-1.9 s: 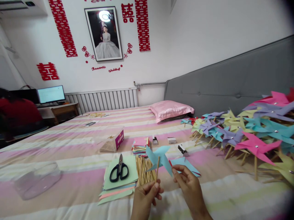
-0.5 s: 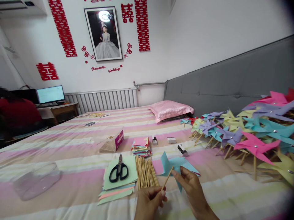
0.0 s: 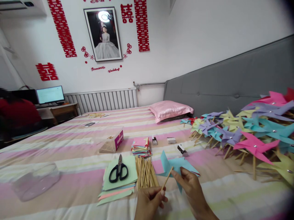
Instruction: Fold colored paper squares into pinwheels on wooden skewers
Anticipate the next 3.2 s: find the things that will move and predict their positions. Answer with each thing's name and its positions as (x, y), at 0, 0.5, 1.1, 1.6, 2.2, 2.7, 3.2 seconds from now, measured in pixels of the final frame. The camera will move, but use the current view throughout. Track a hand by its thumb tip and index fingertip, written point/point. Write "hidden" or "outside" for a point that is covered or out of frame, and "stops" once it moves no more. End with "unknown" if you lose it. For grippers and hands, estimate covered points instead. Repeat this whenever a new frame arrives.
light blue pinwheel on a wooden skewer: (172, 167) (172, 167) (172, 167) (169, 167) (165, 163) (172, 167) (164, 163)
left hand: (166, 190)/(168, 192) (165, 188)/(168, 191) (165, 188)/(168, 191) (162, 184)/(166, 189) (161, 184)/(165, 192) (167, 189)/(172, 198) (162, 184)/(167, 191)
right hand: (172, 172)/(176, 179) (173, 171)/(177, 179) (175, 169)/(176, 174) (180, 168)/(175, 171) (175, 167)/(176, 162) (173, 169)/(173, 171) (171, 172)/(169, 174)

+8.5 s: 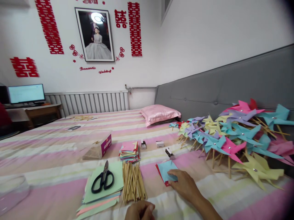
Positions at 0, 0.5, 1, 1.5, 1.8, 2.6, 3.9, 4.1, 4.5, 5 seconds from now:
light blue paper square with diagonal slits: (167, 170) (166, 167) (161, 163) (140, 193) (141, 194) (148, 199) (146, 195) (142, 198) (138, 205) (141, 210)
right hand: (172, 181)/(168, 173) (174, 170)/(170, 171) (171, 172)/(166, 168) (154, 196)/(149, 206) (158, 188)/(157, 175) (153, 191)/(153, 191) (154, 186)/(155, 188) (150, 192)/(152, 194) (154, 203)/(149, 194) (152, 216)/outside

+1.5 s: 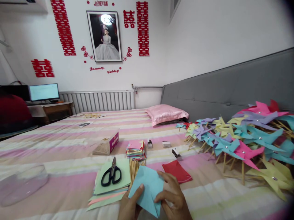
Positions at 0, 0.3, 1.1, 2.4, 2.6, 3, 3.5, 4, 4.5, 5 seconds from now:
light blue paper square with diagonal slits: (148, 189) (149, 190) (156, 196) (154, 191) (150, 193) (146, 200) (150, 205) (152, 208) stops
left hand: (144, 184)/(144, 184) (145, 186)/(144, 187) (150, 189)/(152, 193) (151, 189)/(152, 188) (147, 186)/(148, 187) (144, 190)/(147, 187) (150, 198)/(151, 203) (154, 200)/(155, 209) (155, 201)/(156, 209) (159, 214)/(155, 206)
right hand: (162, 193)/(157, 202) (166, 186)/(165, 173) (160, 188)/(160, 188) (161, 183)/(163, 185) (158, 188)/(159, 191) (162, 199)/(157, 191) (160, 212)/(159, 216) (159, 213)/(161, 216) (160, 213)/(163, 214) (161, 213)/(163, 215)

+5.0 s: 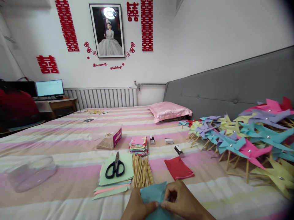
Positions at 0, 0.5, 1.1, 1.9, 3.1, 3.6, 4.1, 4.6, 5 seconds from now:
light blue paper square with diagonal slits: (155, 201) (155, 198) (156, 199) (156, 197) (156, 194) (146, 186) (148, 188) (148, 186) (149, 186)
left hand: (161, 205)/(158, 198) (158, 199)/(157, 197) (161, 200)/(160, 196) (159, 198)/(158, 194) (158, 192)/(155, 187) (145, 182)/(144, 182) (148, 184)/(145, 184) (149, 184)/(147, 183) (151, 184)/(148, 183)
right hand: (163, 205)/(165, 207) (164, 197)/(163, 200) (164, 196)/(163, 199) (163, 195)/(163, 194) (163, 180)/(164, 166) (166, 185)/(163, 181) (157, 203)/(151, 200) (155, 187)/(158, 193) (156, 186)/(160, 192)

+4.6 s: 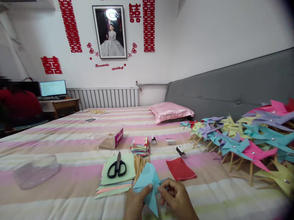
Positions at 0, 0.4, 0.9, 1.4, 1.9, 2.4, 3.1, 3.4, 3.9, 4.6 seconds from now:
light blue paper square with diagonal slits: (150, 186) (151, 186) (152, 186) (154, 188) (159, 188) (160, 200) (158, 197) (157, 196) (151, 189) (149, 185)
left hand: (152, 184)/(149, 183) (154, 184)/(150, 183) (155, 184)/(152, 185) (156, 185)/(151, 181) (156, 183)/(156, 190) (163, 200)/(162, 204) (160, 195)/(157, 197) (157, 193)/(156, 193) (150, 184)/(149, 188) (149, 182)/(147, 185)
right hand: (158, 187)/(160, 193) (158, 186)/(163, 193) (158, 186)/(164, 192) (159, 187)/(165, 185) (164, 183)/(166, 172) (164, 201)/(161, 179) (163, 194)/(162, 170) (163, 189)/(164, 169) (172, 174)/(172, 167) (154, 198)/(153, 198)

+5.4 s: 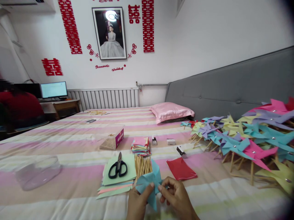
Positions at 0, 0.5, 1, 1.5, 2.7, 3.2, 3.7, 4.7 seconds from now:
light blue paper square with diagonal slits: (153, 184) (154, 184) (154, 186) (157, 190) (152, 188) (147, 183) (149, 182) (154, 182)
left hand: (154, 182)/(154, 186) (155, 182)/(155, 188) (156, 183)/(156, 181) (155, 184)/(155, 191) (151, 185)/(150, 192) (147, 179)/(146, 183) (151, 180)/(150, 188) (156, 184)/(157, 191)
right hand: (157, 185)/(163, 191) (157, 186)/(163, 191) (159, 184)/(166, 177) (163, 188)/(163, 176) (167, 178)/(168, 167) (153, 201)/(149, 195) (154, 188)/(156, 195) (157, 183)/(160, 193)

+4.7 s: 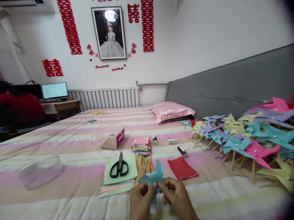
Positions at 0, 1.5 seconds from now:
light blue paper square with diagonal slits: (155, 182) (132, 171)
left hand: (157, 183)/(158, 190) (133, 171)/(132, 171)
right hand: (158, 182)/(161, 192) (162, 196)/(155, 183)

